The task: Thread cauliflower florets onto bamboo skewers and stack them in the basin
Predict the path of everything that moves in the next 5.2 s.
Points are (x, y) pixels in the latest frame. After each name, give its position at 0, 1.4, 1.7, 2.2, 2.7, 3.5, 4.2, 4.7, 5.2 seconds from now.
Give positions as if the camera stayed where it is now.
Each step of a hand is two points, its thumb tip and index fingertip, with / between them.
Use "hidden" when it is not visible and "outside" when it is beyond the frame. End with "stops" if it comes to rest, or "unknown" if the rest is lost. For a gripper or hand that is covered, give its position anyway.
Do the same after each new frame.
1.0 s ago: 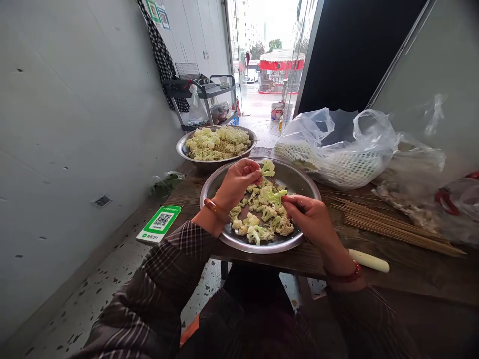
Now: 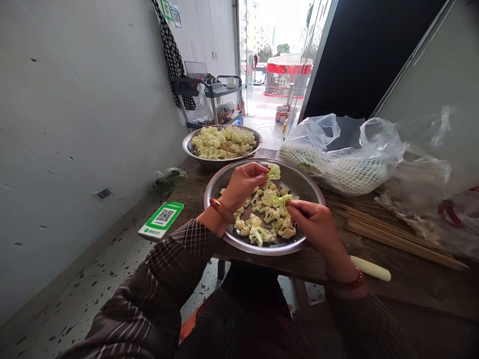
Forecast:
bamboo skewer with cauliflower: (282, 199) (286, 196) (285, 193) (279, 190) (286, 193) (293, 188) (284, 194) (281, 195) (278, 195)
small cauliflower floret: (273, 173) (286, 185) (287, 184) (279, 177) (288, 184) (296, 180) (289, 184) (285, 185) (282, 188)
left hand: (272, 177)/(269, 175) (281, 191)/(280, 190) (279, 176)/(281, 185) (277, 175)/(275, 181) (291, 186)/(280, 195) (272, 215)/(277, 215) (267, 170)/(263, 168) (266, 164)/(263, 167) (262, 161)/(260, 162)
right hand: (287, 207)/(282, 206) (291, 204)/(285, 205) (290, 203)/(285, 202) (287, 204)/(280, 197) (291, 204)/(284, 199) (298, 202)/(291, 196) (292, 206)/(286, 201) (289, 205)/(283, 202) (286, 206)/(281, 204)

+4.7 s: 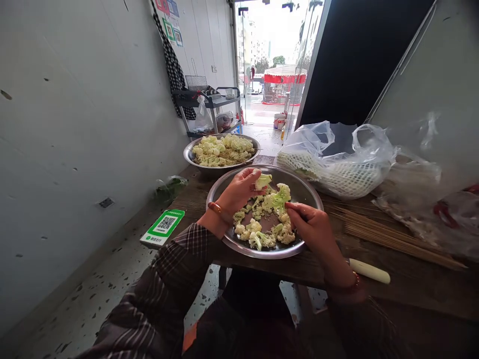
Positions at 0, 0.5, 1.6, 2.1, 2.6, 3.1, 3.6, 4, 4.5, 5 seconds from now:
bamboo skewer with cauliflower: (279, 199) (276, 200) (278, 200) (278, 200) (280, 201) (282, 201) (281, 198) (278, 194) (293, 185) (294, 183)
green-stemmed cauliflower floret: (263, 182) (258, 175) (261, 178) (260, 178) (263, 180) (268, 184) (276, 191) (273, 188) (288, 177) (290, 175)
left hand: (264, 171)/(261, 174) (260, 168)/(258, 168) (266, 175)/(261, 175) (262, 176)/(257, 175) (268, 179)/(262, 178) (275, 184)/(269, 184) (277, 184)/(276, 187) (270, 175)/(271, 180) (264, 224)/(263, 221) (261, 211)/(259, 212)
right hand: (287, 210)/(282, 207) (284, 211)/(279, 208) (286, 212)/(281, 208) (286, 212)/(281, 208) (287, 212)/(282, 210) (288, 212)/(283, 210) (286, 211)/(281, 207) (287, 210)/(282, 207) (301, 203)/(295, 199) (301, 203)/(295, 199)

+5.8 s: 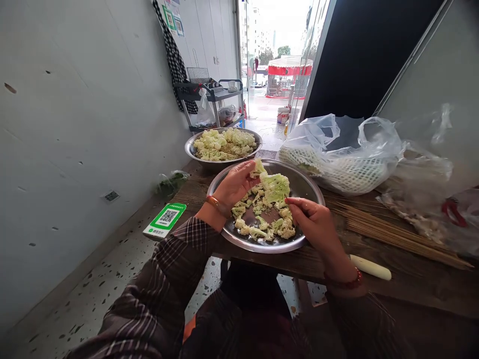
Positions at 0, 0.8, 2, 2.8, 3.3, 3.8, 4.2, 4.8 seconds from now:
left hand: (256, 164)/(257, 163) (260, 169)/(259, 158) (260, 168)/(254, 165) (258, 166)/(252, 168) (258, 165)/(251, 168) (260, 169)/(253, 170) (260, 168)/(255, 169) (262, 171)/(258, 173)

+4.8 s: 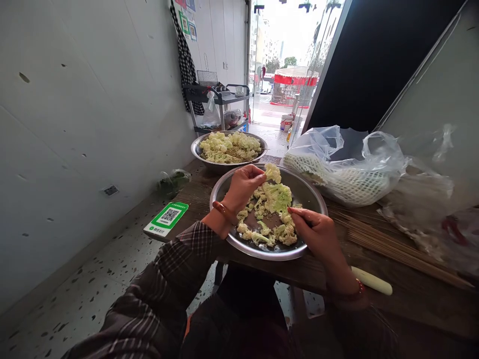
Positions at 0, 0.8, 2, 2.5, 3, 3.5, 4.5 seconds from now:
bamboo skewer with cauliflower: (279, 197) (281, 196) (290, 180) (289, 182) (297, 180) (298, 179) (297, 185)
pale cauliflower floret: (272, 174) (277, 178) (291, 161) (289, 161) (302, 162) stops
left hand: (270, 176)/(265, 177) (272, 183)/(270, 182) (297, 176)/(289, 172) (291, 178)/(286, 176) (307, 179)/(298, 174) (311, 189)/(299, 181) (301, 180)/(294, 174)
right hand: (292, 215)/(285, 211) (292, 214)/(287, 211) (297, 206)/(290, 199) (297, 211)/(287, 205) (302, 210)/(294, 209) (303, 209)/(295, 207) (302, 211)/(294, 215)

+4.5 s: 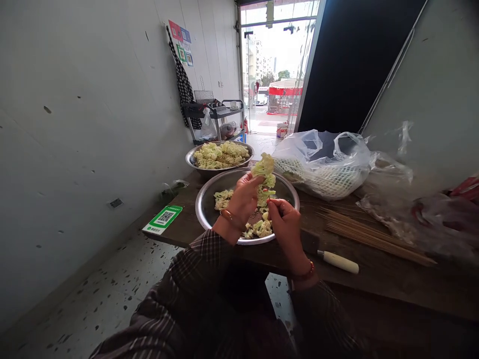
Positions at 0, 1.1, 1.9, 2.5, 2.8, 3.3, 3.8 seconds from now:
pale cauliflower floret: (266, 163) hidden (264, 163) (265, 172) (265, 172) (258, 173) (262, 176)

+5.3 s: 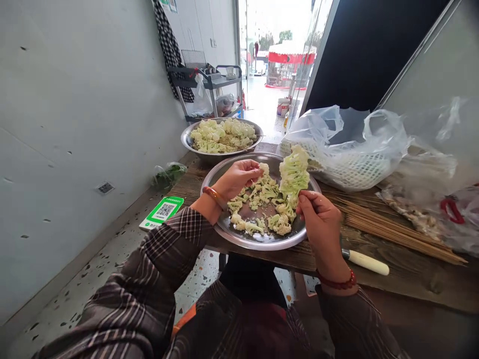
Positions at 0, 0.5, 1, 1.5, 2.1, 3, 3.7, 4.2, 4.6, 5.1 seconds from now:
bamboo skewer with cauliflower: (295, 176) (274, 185) (272, 186) (272, 186) (273, 186) (274, 186) (274, 185) (276, 181) (272, 185) (270, 188)
pale cauliflower floret: (298, 157) (270, 170) (268, 170) (268, 171) (269, 170) (269, 170) hidden hidden hidden hidden
tiny cauliflower floret: (263, 170) (252, 160) (254, 162) (253, 159) (255, 159) (256, 160) (260, 163) (266, 164) (264, 166) (262, 170)
left hand: (266, 172)/(261, 170) (250, 156)/(249, 153) (251, 155)/(254, 155) (250, 154)/(252, 158) (253, 157)/(251, 160) (254, 158)/(251, 160) (260, 163)/(255, 165) (260, 163)/(261, 162) (263, 168)/(265, 169) (261, 171)/(257, 173)
right hand: (299, 197)/(295, 196) (285, 204)/(281, 206) (283, 204)/(280, 207) (283, 205)/(281, 206) (283, 205)/(281, 205) (285, 205)/(281, 207) (286, 205)/(282, 210) (286, 202)/(283, 207) (284, 204)/(280, 208) (280, 206)/(277, 208)

